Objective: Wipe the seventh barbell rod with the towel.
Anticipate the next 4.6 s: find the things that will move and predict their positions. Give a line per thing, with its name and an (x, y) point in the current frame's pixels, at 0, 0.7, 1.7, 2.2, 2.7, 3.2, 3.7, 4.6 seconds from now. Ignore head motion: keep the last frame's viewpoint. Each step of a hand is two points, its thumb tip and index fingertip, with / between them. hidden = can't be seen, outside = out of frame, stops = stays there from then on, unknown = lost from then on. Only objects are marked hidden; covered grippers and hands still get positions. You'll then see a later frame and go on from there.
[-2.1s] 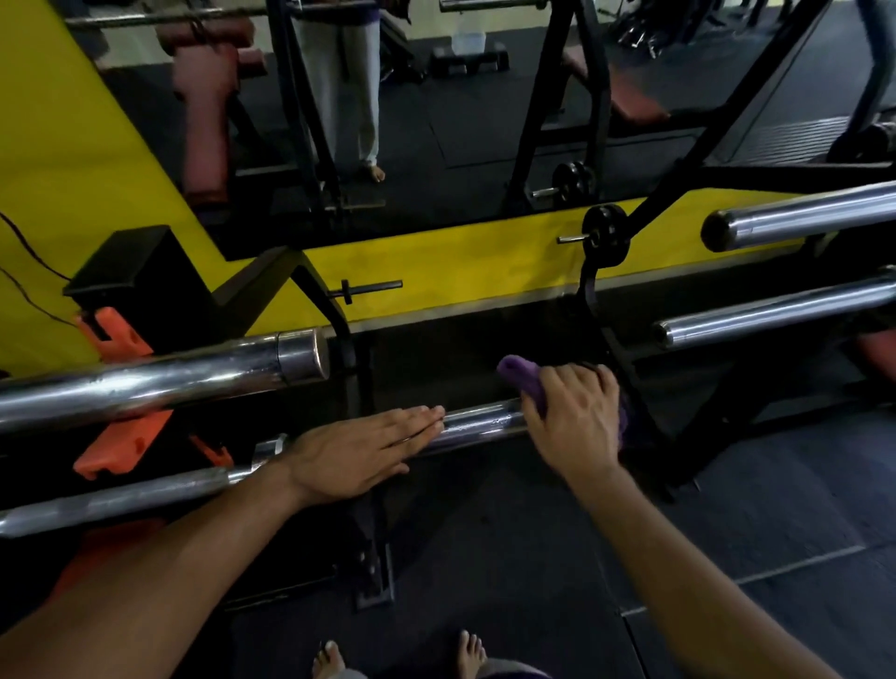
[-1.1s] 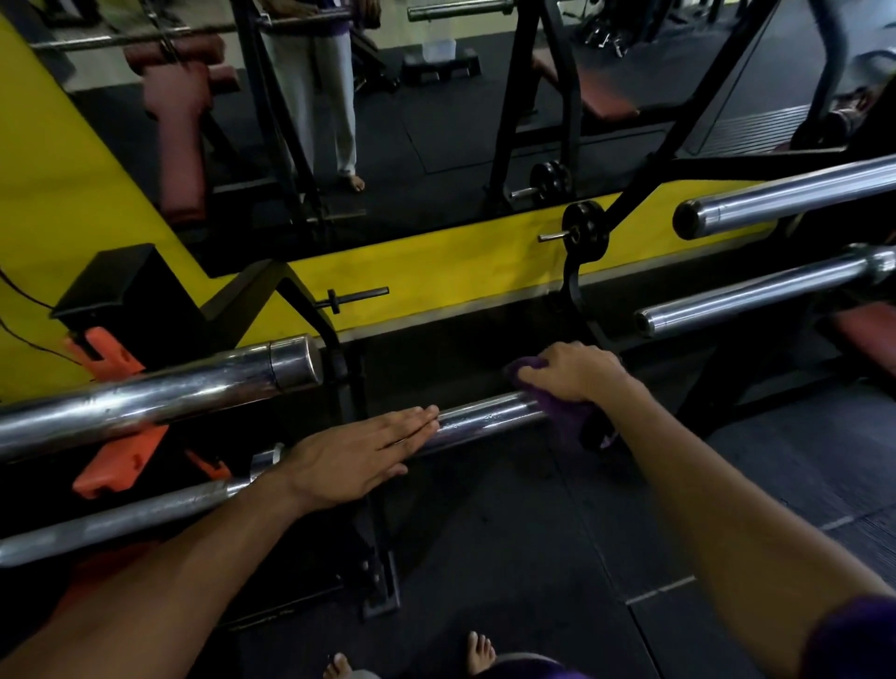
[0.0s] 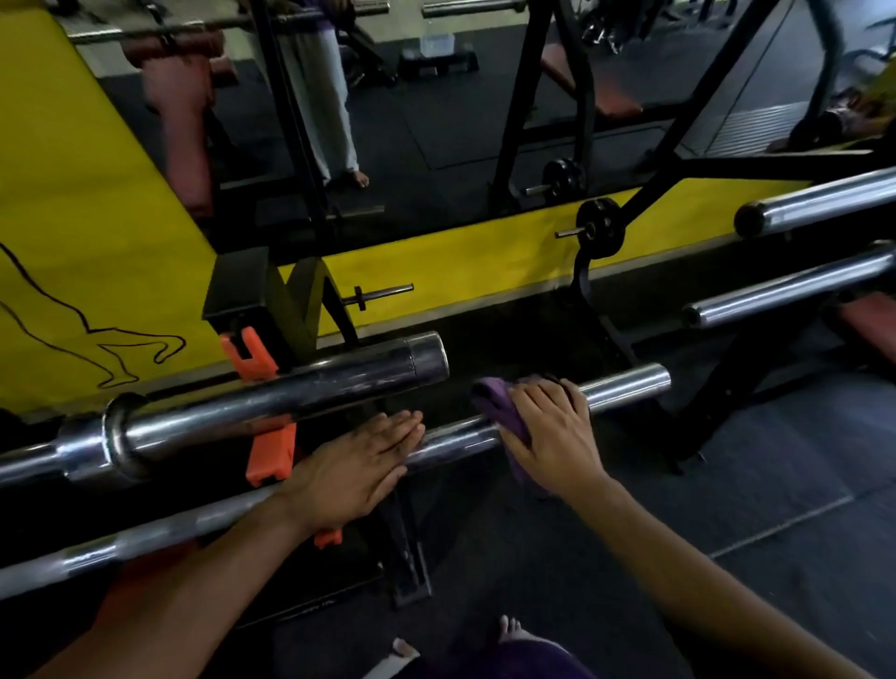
purple towel: (512, 420) (542, 425) (429, 467) (462, 455) (467, 450) (387, 488) (628, 521) (622, 412)
left hand: (402, 464)/(416, 422) (403, 461)/(415, 421) (344, 546)/(364, 461) (337, 551)/(365, 464) (338, 550)/(364, 463) (335, 543)/(348, 501) (485, 471)/(510, 432) (523, 434)/(549, 400)
right hand: (513, 433)/(519, 404) (533, 418)/(541, 397) (408, 422)/(422, 427) (417, 406)/(451, 421) (448, 419)/(469, 406) (395, 486)/(395, 454) (685, 515)/(659, 509) (664, 393)/(650, 386)

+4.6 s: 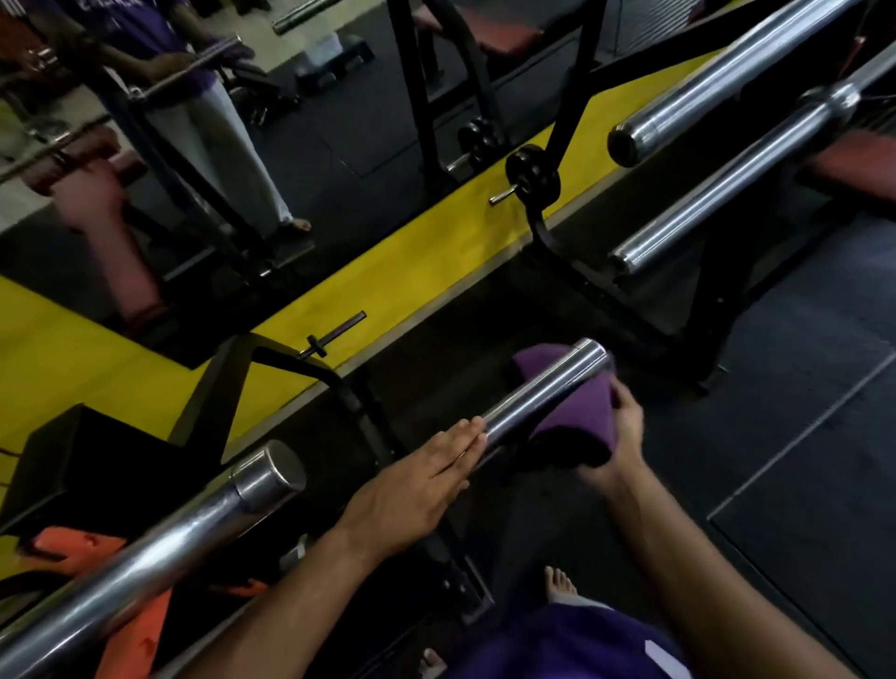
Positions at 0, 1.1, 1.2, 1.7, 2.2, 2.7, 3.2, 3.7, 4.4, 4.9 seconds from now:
purple towel: (567, 406) (551, 394) (535, 403) (515, 423) (467, 454) (372, 537) (345, 611) (303, 599) (327, 622) (353, 624)
left hand: (460, 475)/(477, 428) (403, 528)/(426, 487) (387, 534)/(410, 491) (357, 557)/(380, 519) (334, 572)/(356, 527) (245, 656)/(276, 598) (250, 650)/(277, 599) (205, 676)/(231, 628) (208, 674)/(228, 630) (193, 678)/(229, 624)
right hand: (604, 369)/(587, 367) (587, 343)/(551, 355) (544, 372)/(546, 372) (558, 402)/(534, 406) (513, 437)/(482, 443) (382, 584)/(400, 508) (308, 636)/(349, 571) (249, 558)/(278, 507) (316, 646)/(325, 617) unknown

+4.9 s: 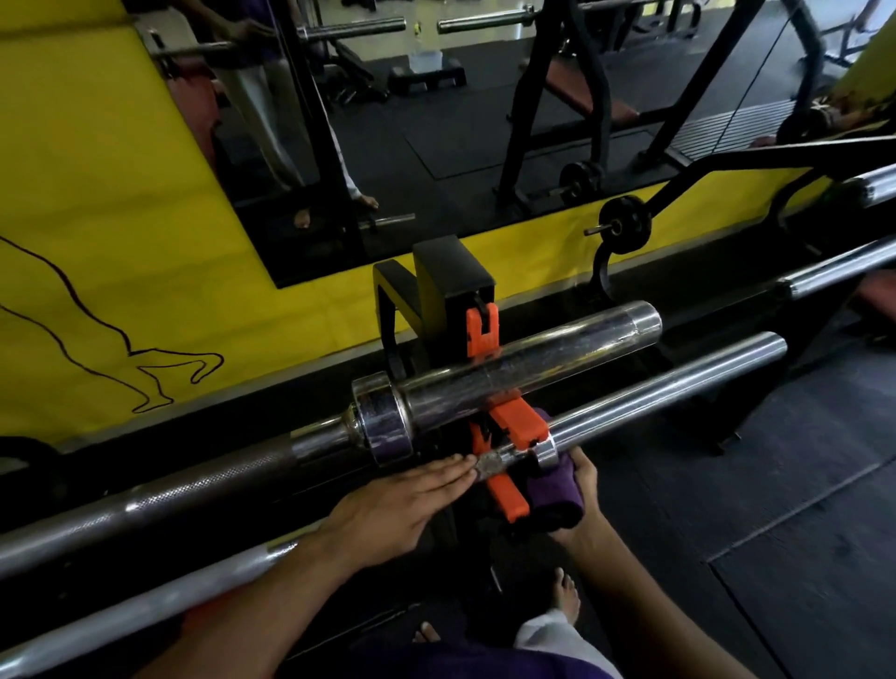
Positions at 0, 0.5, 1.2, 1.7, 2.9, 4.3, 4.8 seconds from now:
purple towel: (551, 502) (550, 515) (506, 499) (547, 518) (344, 542) (324, 551) (433, 517)
left hand: (426, 504)/(468, 465) (429, 500)/(471, 466) (310, 553)/(342, 507) (258, 586)/(296, 525) (225, 592)/(275, 541) stops

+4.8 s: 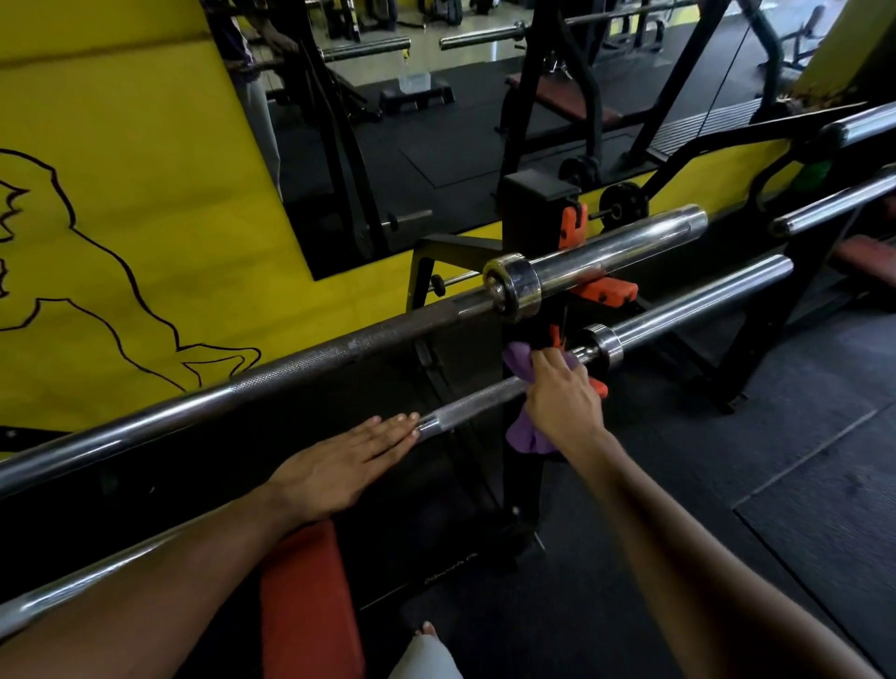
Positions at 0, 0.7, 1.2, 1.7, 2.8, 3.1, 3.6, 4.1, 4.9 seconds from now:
purple towel: (529, 400) (536, 397) (499, 471) (501, 399) (500, 401) (466, 486) (399, 447) (373, 463) (364, 467)
left hand: (359, 471)/(410, 423) (360, 471)/(411, 426) (361, 471)/(412, 426) (368, 467)/(414, 427) (366, 467)/(411, 428) (378, 464)/(409, 422) (270, 488)/(253, 456) (247, 485)/(228, 461) (242, 482)/(229, 463)
right hand: (534, 387)/(532, 362) (544, 385)/(547, 350) (515, 453)/(524, 420) (537, 387)/(503, 381) (540, 374)/(510, 371) (472, 443)/(469, 431) (389, 465)/(400, 423) (379, 471)/(376, 426) (354, 483)/(358, 440)

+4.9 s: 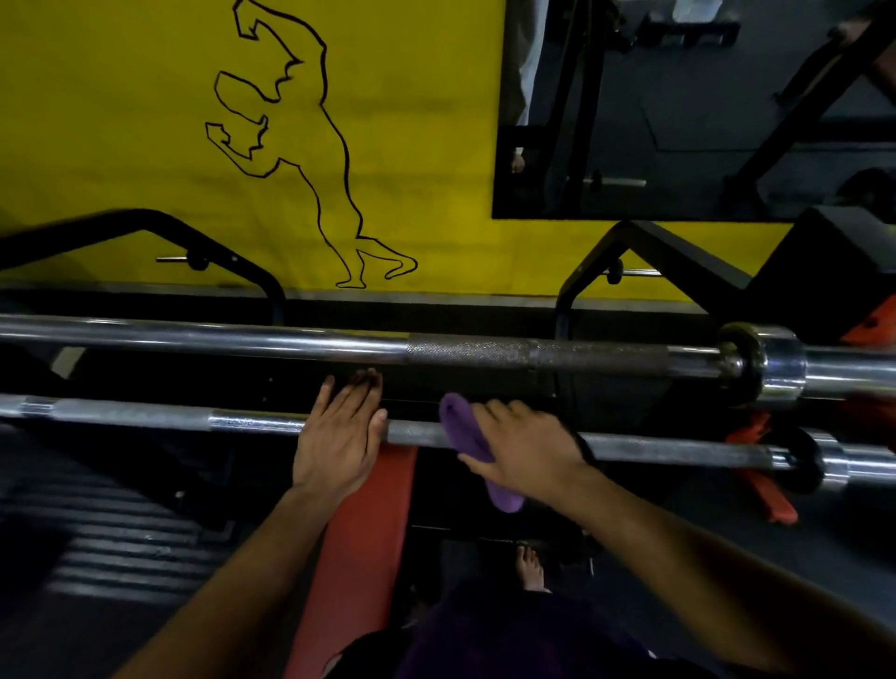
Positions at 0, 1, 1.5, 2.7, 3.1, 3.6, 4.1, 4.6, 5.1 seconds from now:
purple towel: (479, 448) (510, 447) (499, 447) (336, 439) (425, 445) (385, 442) (442, 439) (482, 438) (411, 434)
left hand: (377, 409)/(372, 381) (376, 408)/(369, 379) (375, 407)/(368, 379) (163, 400)/(121, 395) (166, 400)/(123, 392) (163, 399)/(123, 394) (165, 398)/(127, 392) stops
right hand: (465, 458)/(484, 419) (480, 446)/(488, 452) (461, 454)/(466, 449) (354, 461)/(330, 400) (436, 464)/(414, 398) (402, 463)/(377, 398) (396, 446)/(402, 445) (433, 441)/(431, 436) (382, 453)/(388, 393)

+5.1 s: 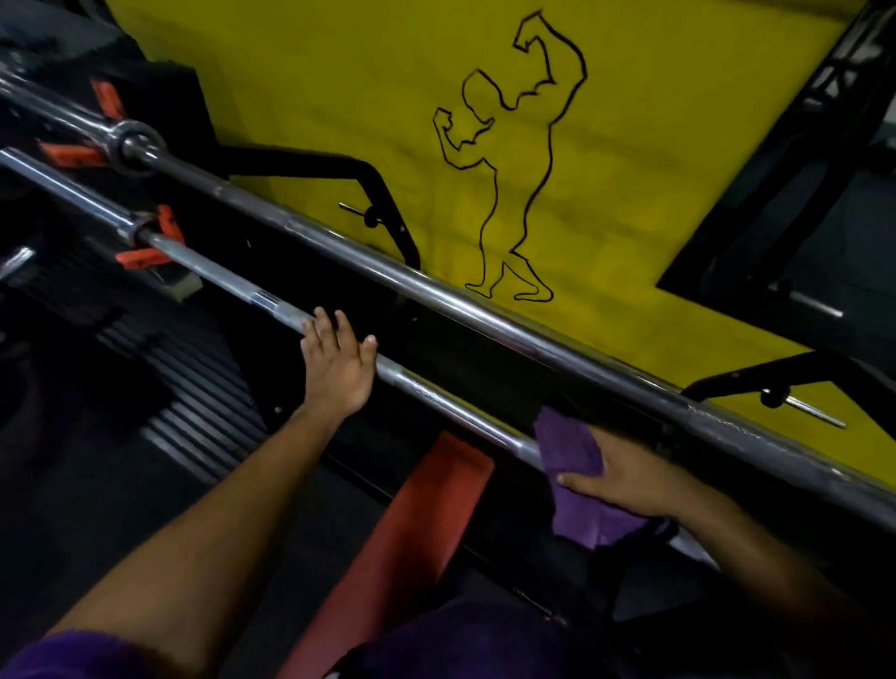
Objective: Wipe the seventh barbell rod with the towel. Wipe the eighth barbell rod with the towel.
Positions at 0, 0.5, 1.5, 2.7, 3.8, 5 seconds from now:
purple towel: (580, 479) (474, 427) (404, 396) (426, 393) (474, 441) outside
left hand: (366, 337)/(336, 314) (347, 319)/(336, 297) (347, 314)/(338, 295) (346, 316)/(340, 297) (352, 333)/(329, 306) outside
right hand: (552, 485)/(561, 425) (465, 453)/(474, 389) (444, 454)/(407, 375) (392, 386)/(398, 386) (503, 519)/(468, 438) outside

